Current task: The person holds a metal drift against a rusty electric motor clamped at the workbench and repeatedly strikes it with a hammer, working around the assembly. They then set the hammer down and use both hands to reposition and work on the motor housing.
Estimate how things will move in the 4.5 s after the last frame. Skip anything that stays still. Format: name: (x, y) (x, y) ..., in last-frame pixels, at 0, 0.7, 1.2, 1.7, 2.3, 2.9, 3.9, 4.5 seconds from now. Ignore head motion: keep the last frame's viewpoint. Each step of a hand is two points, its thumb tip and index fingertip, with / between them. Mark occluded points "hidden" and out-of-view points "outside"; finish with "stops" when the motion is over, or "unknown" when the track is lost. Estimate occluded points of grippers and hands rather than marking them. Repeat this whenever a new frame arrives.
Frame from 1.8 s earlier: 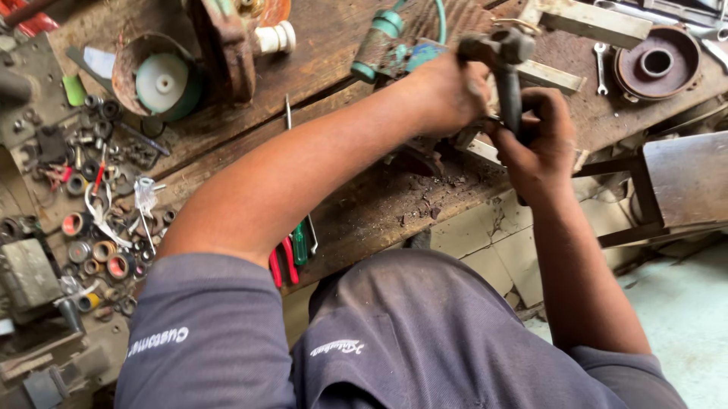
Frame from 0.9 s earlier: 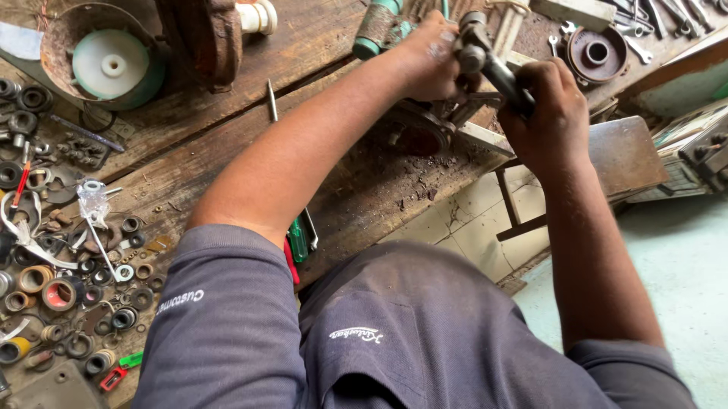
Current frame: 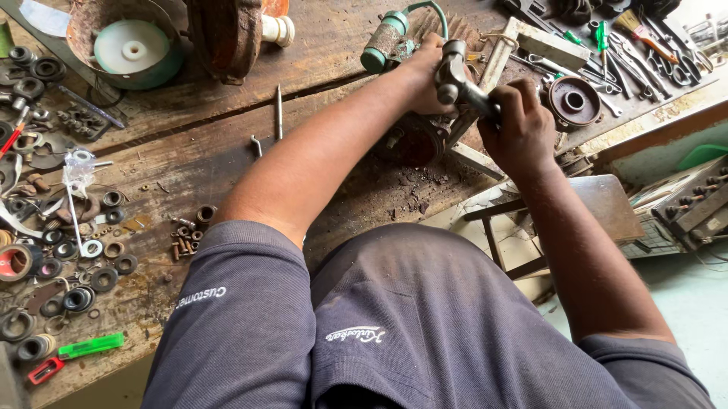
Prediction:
ball-peen hammer: (471, 94) (572, 128) (579, 121) (551, 134) (531, 156) (493, 254) (495, 251) (489, 237)
small open-ended spanner: hidden (478, 109) (475, 107) (479, 110) (430, 183) (400, 181) (372, 198) (365, 208)
left hand: (458, 39)/(470, 61) (435, 108)/(449, 114) (430, 104)/(450, 108) (433, 106)/(460, 110) (462, 106)/(470, 97) (403, 207)/(417, 192) (377, 238)/(370, 218) (357, 229)/(358, 217)
right hand: (478, 99)/(491, 84) (566, 151)/(566, 141) (573, 138)/(574, 135) (547, 152)/(547, 148) (527, 161)/(520, 157) (493, 267)/(494, 257) (499, 267)/(499, 257) (494, 252)/(493, 240)

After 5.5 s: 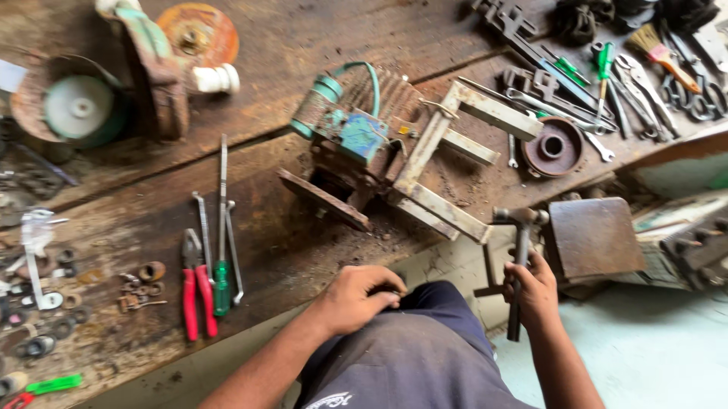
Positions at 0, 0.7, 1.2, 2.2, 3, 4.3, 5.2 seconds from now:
ball-peen hammer: (520, 256) (539, 168) (518, 149) (475, 147) (522, 159) (553, 92) (474, 214)
rusty electric motor with metal stand: (381, 142) (381, 142) (381, 142) (381, 142) (377, 143) (414, 145) (400, 156)
small open-ended spanner: hidden (522, 182) (509, 157) stops
left hand: (394, 301)/(400, 293) (516, 220)/(525, 212) (509, 245)/(502, 230) (301, 258)/(258, 222) (321, 196)/(287, 164) (417, 245)/(378, 236) (369, 142)/(340, 116)
right hand: (508, 261)/(513, 253) (534, 184)/(529, 167) (516, 165)/(510, 137) (489, 204)/(484, 180) (508, 158)/(515, 129) (560, 130)/(553, 130) (435, 250)/(447, 232)

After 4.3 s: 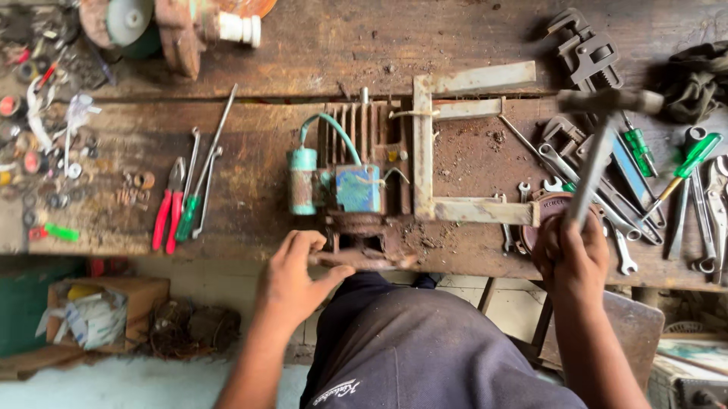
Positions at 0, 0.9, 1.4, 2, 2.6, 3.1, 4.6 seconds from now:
ball-peen hammer: (588, 176) (446, 260) (437, 240) (432, 151) (523, 185) (550, 278) hidden
rusty electric motor with metal stand: (375, 176) (377, 176) (355, 181) (325, 193) (330, 212) stops
left hand: (350, 269)/(320, 242) (357, 149)/(350, 109) (328, 156)/(311, 118) (287, 201)/(262, 192) (272, 220)/(260, 205) (363, 208)/(350, 197) (726, 225)/(678, 207)
right hand: (572, 222)/(568, 218) (389, 276)/(412, 264) (384, 267)/(407, 251) (402, 210)/(413, 181) (511, 227)/(505, 223) (520, 299)/(533, 283) (648, 290)/(658, 282)

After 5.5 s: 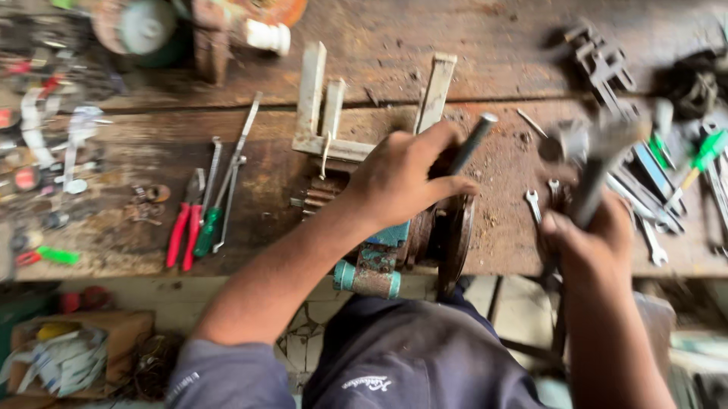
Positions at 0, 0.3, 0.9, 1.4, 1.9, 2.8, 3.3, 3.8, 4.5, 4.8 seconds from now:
ball-peen hammer: (591, 187) (518, 99) (477, 135) (487, 144) (643, 154) (679, 110) (603, 133) (583, 148) (707, 88) outside
dark steel drift: (471, 145) (468, 145) (452, 175) (453, 175) (464, 172) (462, 164) (470, 167) (466, 170) (467, 172) (458, 173)
left hand: (472, 189)/(446, 157) (484, 190)/(479, 135) (457, 200)/(456, 177) (457, 202)/(455, 176) (461, 203)/(454, 189) (459, 194)/(459, 182) (459, 200)/(455, 189) (462, 199)/(458, 190) (458, 204)/(461, 183) (459, 198)/(447, 190)
right hand: (545, 219)/(553, 184) (478, 147)/(499, 121) (456, 173)/(481, 150) (465, 176)/(489, 146) (573, 174)/(580, 170) (663, 147)/(669, 142) (608, 163)/(619, 163) (587, 176)/(599, 168) (600, 175)/(628, 160) (651, 160)/(666, 138)

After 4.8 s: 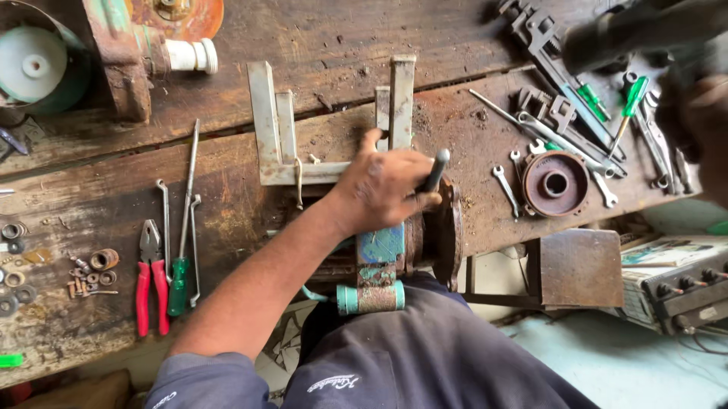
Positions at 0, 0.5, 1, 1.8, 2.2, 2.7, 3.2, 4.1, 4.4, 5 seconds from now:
ball-peen hammer: (671, 45) (607, 127) (591, 134) (555, 132) (560, 116) (647, 64) (505, 168) (588, 127) (583, 131) (560, 134)
dark steel drift: (436, 173) (437, 162) (439, 169) (447, 169) (450, 168) (444, 167) (432, 174) (436, 165) (439, 167) (442, 172)
left hand: (438, 194)/(424, 187) (436, 190)/(433, 176) (438, 197)/(429, 183) (443, 195)/(445, 177) (439, 197)/(438, 182) (438, 195)/(429, 181) (438, 198)/(430, 182) (434, 191)/(431, 177) (438, 194)/(431, 179) (435, 198)/(431, 184)
right hand: (613, 134)/(616, 107) (613, 164)/(597, 123) (599, 171)/(586, 133) (573, 154)/(574, 144) (588, 146)/(597, 134) (648, 107)/(641, 96) (567, 166)/(563, 174) (599, 149)/(600, 154) (590, 154)/(589, 160) (574, 158)/(572, 147)

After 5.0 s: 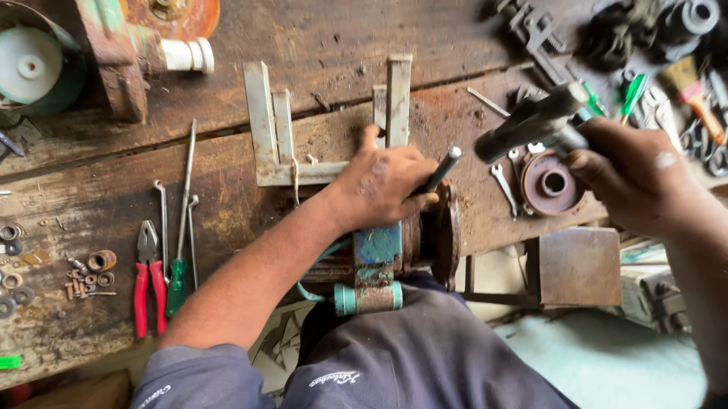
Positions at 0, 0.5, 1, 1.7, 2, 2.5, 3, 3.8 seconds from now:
ball-peen hammer: (557, 134) (680, 54) (578, 100) (545, 116) (595, 67) outside (574, 147) outside
dark steel drift: (440, 172) (435, 168) (449, 162) (438, 168) (442, 163) (437, 165) (438, 165) (453, 181)
right hand: (572, 158)/(569, 147) (648, 95)/(654, 71) (604, 132)/(607, 121) (566, 127)/(569, 130) (626, 113)/(630, 113) (681, 92)/(676, 76) (589, 176)/(593, 157) (689, 150)/(669, 138)

